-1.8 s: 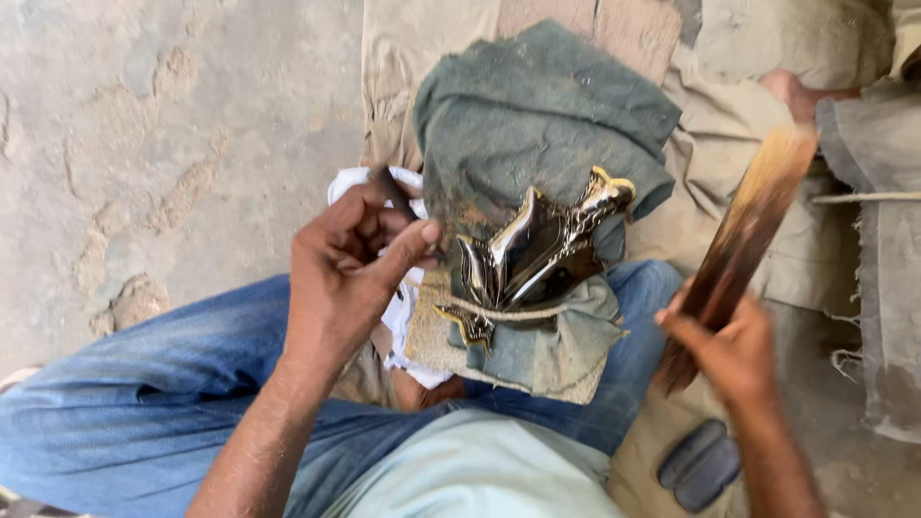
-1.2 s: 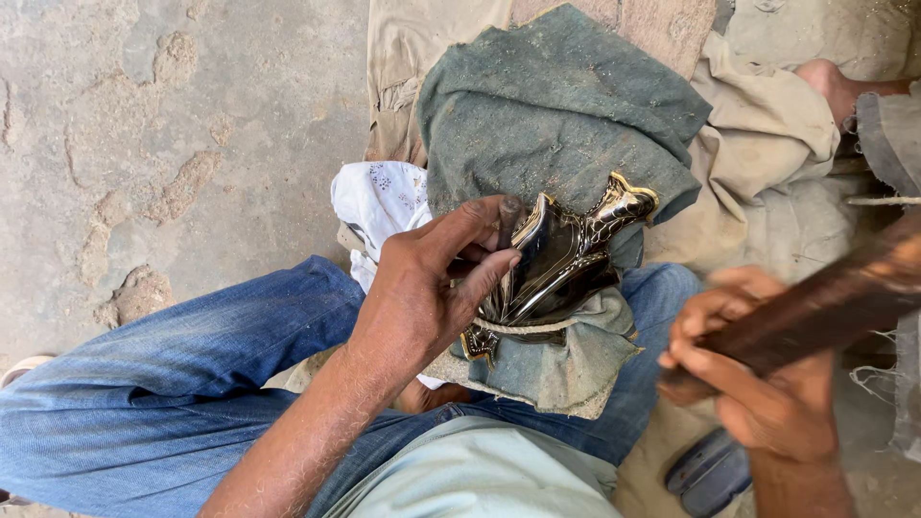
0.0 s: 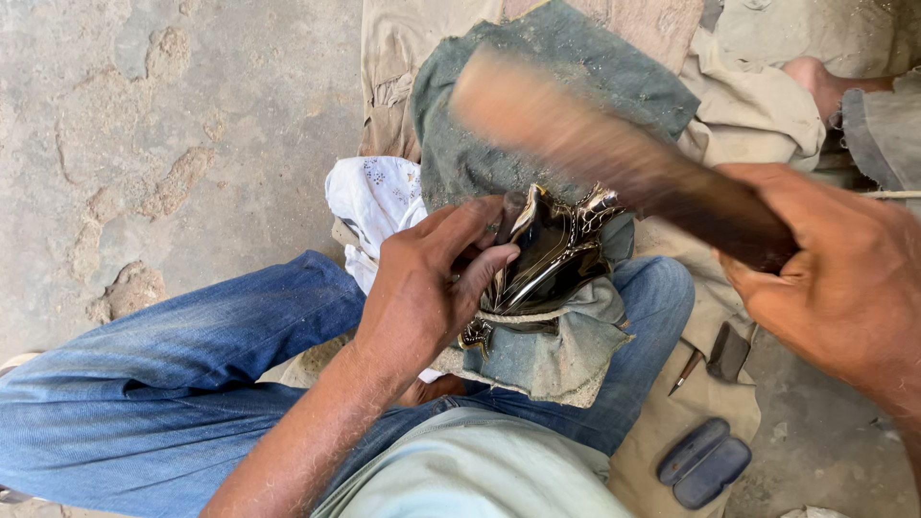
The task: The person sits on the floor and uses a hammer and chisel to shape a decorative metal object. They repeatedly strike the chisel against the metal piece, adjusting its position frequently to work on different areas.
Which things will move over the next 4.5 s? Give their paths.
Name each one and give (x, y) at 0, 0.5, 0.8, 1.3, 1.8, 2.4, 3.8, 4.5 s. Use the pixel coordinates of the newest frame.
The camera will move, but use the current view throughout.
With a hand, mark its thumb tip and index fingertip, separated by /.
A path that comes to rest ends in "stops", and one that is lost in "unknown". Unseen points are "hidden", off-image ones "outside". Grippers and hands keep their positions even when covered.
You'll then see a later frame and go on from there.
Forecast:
wooden mallet stick: (633, 165) (729, 171) (653, 113) (717, 133) (641, 154) (602, 197) (717, 236) (722, 263)
dark metal chisel: (505, 226) (514, 225) (503, 225) (514, 235) (506, 235) (511, 253) (507, 270) (502, 285)
left hand: (514, 253)/(506, 205) (521, 258)/(521, 206) (514, 262)/(500, 210) (518, 268)/(510, 216) (517, 268)/(496, 235) (528, 278)/(523, 236) (523, 292)/(515, 250) (514, 301)/(508, 271)
right hand: (726, 246)/(721, 176) (738, 280)/(764, 230) (725, 224)/(740, 182) (716, 270)/(724, 212) (706, 277)/(688, 185) (709, 302)/(720, 228) (783, 345)/(805, 294) (779, 366)/(804, 315)

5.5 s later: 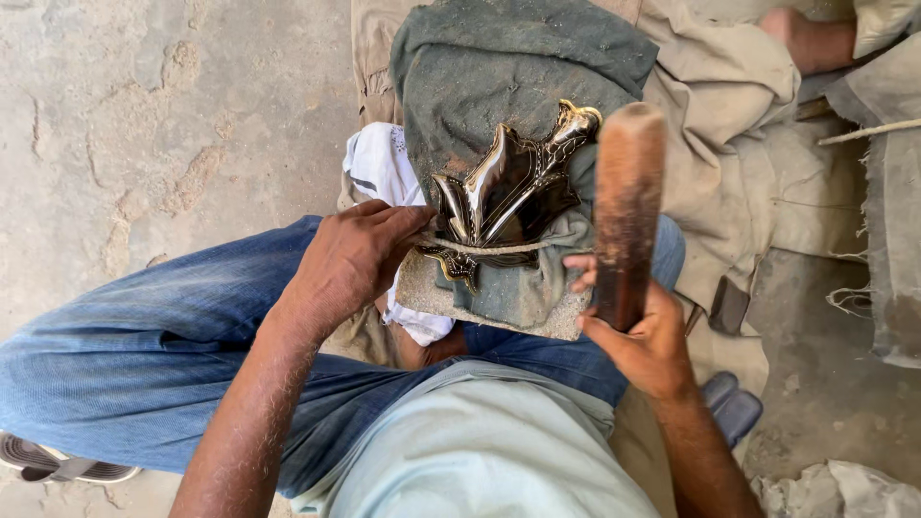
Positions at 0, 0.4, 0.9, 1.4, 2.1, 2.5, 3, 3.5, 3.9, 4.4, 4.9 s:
wooden mallet stick: (627, 223) (549, 226) (512, 228) (706, 181) (622, 229) (615, 198) (679, 237) (719, 261) (592, 384) stops
dark metal chisel: (429, 223) (433, 221) (422, 206) (412, 191) (483, 217) (474, 223) (502, 227) (438, 217) hidden hidden hidden
shiny decorative metal vase: (507, 194) (507, 194) (507, 194) (507, 194) (507, 194) (507, 194) (507, 194) (507, 194) (513, 184) (531, 206) (524, 205)
thin rope strap: (485, 250) (488, 247) (462, 244) (497, 199) (497, 199) (497, 199) (497, 199) (497, 199) (497, 199) (497, 199) (512, 220)
left hand: (415, 245)/(428, 208) (428, 242)/(433, 212) (405, 228)/(412, 211) (440, 218)/(432, 192) (487, 247)/(480, 201) (485, 247)/(479, 215) (492, 246)/(499, 214) (466, 239)/(458, 206) (491, 223)/(467, 168) (488, 211)/(472, 177) (487, 235)/(446, 180)
right hand: (583, 321)/(589, 287) (581, 305)/(582, 246) (584, 278)/(564, 230) (616, 278)/(642, 243) (656, 293)/(676, 242) (657, 271)/(691, 239) (662, 293)/(696, 262) (644, 306)/(673, 288) (598, 360)/(618, 328) (549, 283)/(570, 234) (555, 285)/(566, 250)

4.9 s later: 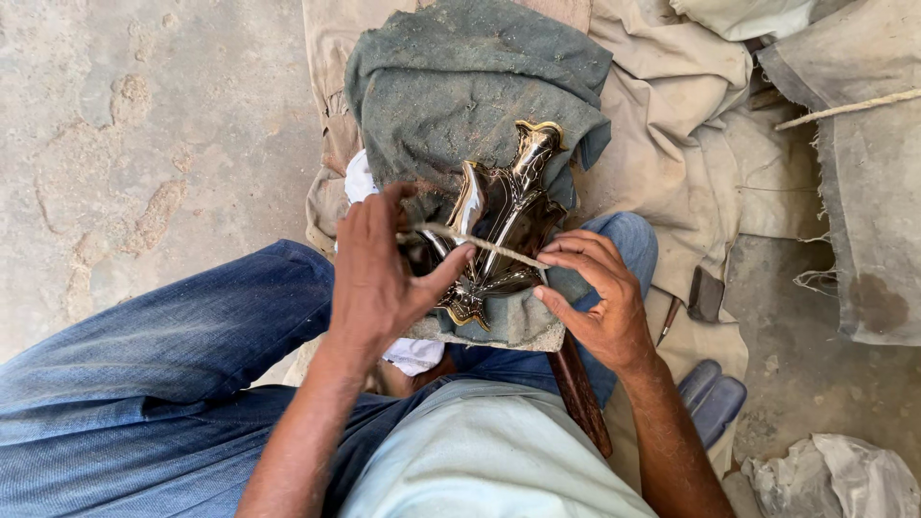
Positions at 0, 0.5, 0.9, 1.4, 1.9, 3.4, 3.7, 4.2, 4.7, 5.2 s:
wooden mallet stick: (576, 388) (576, 388) (576, 388) (581, 393) (648, 281) (778, 166) (640, 152) (611, 143) (668, 188) (726, 97)
dark metal chisel: hidden hidden (431, 335) (433, 264) (530, 183) (534, 166) (531, 171) (524, 170) (550, 188) (529, 184)
thin rope strap: (482, 243) (498, 315) (496, 307) (500, 269) stops
left hand: (462, 254)/(415, 203) (456, 336)/(460, 305) (455, 338)/(459, 311) (417, 287)/(434, 253) (522, 219)/(531, 176) (530, 203)/(538, 151) (524, 213)/(527, 163) (522, 208)/(527, 152) (536, 210)/(556, 168) (524, 214)/(535, 164)
right hand: (536, 295)/(543, 260) (549, 296)/(557, 278) (581, 320)/(580, 309) (556, 390)/(572, 325) (618, 343)/(633, 308) (710, 222)/(734, 211) (688, 227)/(699, 196) (686, 225)/(687, 197) (700, 264)/(708, 219) (695, 228)/(704, 194)

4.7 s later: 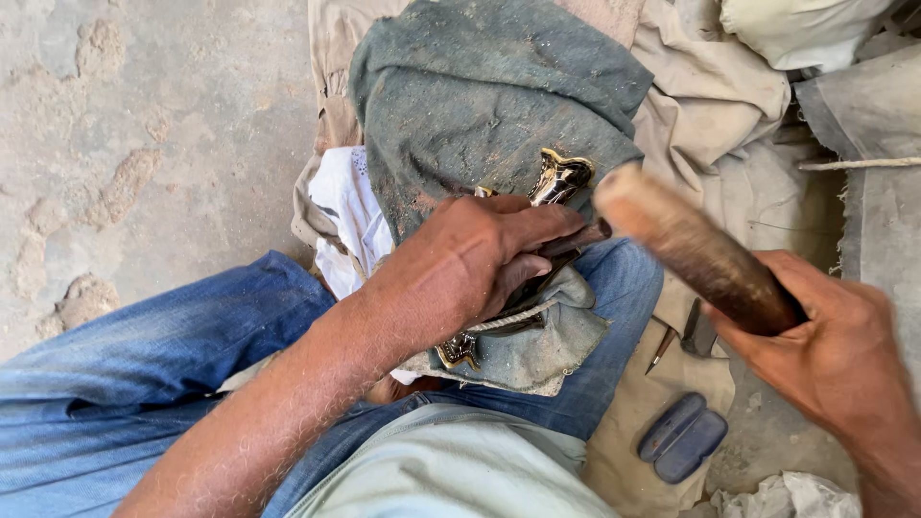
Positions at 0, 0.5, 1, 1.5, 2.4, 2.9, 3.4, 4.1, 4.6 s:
wooden mallet stick: (702, 252) (795, 171) (657, 216) (693, 233) (636, 230) (636, 220) (658, 249) (641, 223) (648, 248)
dark metal chisel: (573, 240) (550, 233) (549, 227) (564, 250) (536, 253) (529, 249) (527, 259) (516, 247) (522, 261)
left hand: (554, 263)/(583, 217) (539, 266)/(560, 211) (533, 270)/(542, 220) (533, 278)/(562, 231) (532, 275)/(550, 220) (527, 282)/(540, 226) (523, 281)/(539, 227) (511, 281)/(512, 228) (512, 286)/(529, 239)
right hand: (713, 319)/(729, 274) (716, 286)/(732, 250) (702, 288)/(711, 260) (687, 312)/(706, 279) (695, 306)/(698, 263) (680, 280)/(694, 225) (704, 324)/(699, 276) (695, 284)/(702, 245) (679, 323)/(697, 280)

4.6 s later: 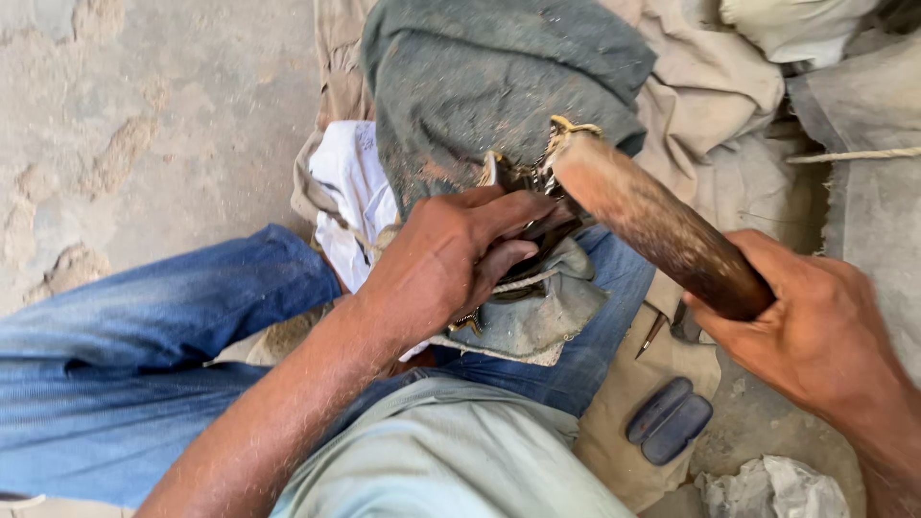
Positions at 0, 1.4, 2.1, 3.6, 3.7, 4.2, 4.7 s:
wooden mallet stick: (662, 227) (799, 150) (668, 273) (842, 248) (658, 269) (676, 257) (647, 220)
dark metal chisel: (548, 222) (552, 212) (562, 245) (555, 250) (549, 253) (537, 257) (436, 234)
thin rope strap: (518, 285) (518, 285) (518, 285) (518, 285) (518, 285) (518, 285) (495, 275)
left hand: (536, 247)/(557, 200) (543, 255)/(547, 204) (547, 267)/(576, 222) (527, 273)/(558, 232) (528, 271)/(558, 232) (520, 284)/(544, 241) (426, 260)/(442, 230)
right hand: (688, 302)/(708, 260) (726, 265)/(761, 225) (664, 352)/(687, 327) (726, 307)/(743, 270) (706, 313)/(716, 273) (716, 305)/(723, 254) (583, 317)/(600, 268)

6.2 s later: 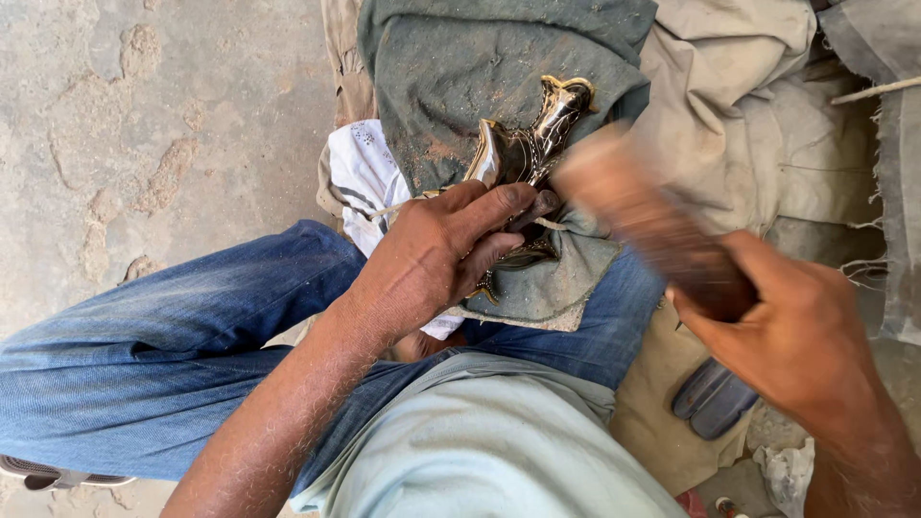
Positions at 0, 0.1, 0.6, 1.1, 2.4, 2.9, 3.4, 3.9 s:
wooden mallet stick: (662, 230) (676, 213) (645, 244) (630, 280) (811, 303) (602, 288) (571, 359) (571, 359)
dark metal chisel: (532, 210) (533, 217) (509, 229) (507, 243) (528, 240) (488, 248) hidden hidden
shiny decorative metal vase: (518, 176) (518, 176) (518, 176) (518, 176) (518, 176) (518, 176) (518, 176) (497, 187)
left hand: (517, 247)/(531, 192) (520, 247)/(536, 195) (511, 256)/(513, 223) (506, 260)/(523, 225) (505, 263)/(516, 229) (483, 268)/(513, 237) (412, 290)/(412, 254) (424, 299)/(422, 269)
right hand: (676, 302)/(704, 268) (671, 287)/(706, 249) (678, 294)/(708, 253) (661, 315)/(688, 287) (687, 294)/(713, 287) (645, 324)/(671, 301) (605, 317)/(617, 300) (571, 82)/(559, 64)

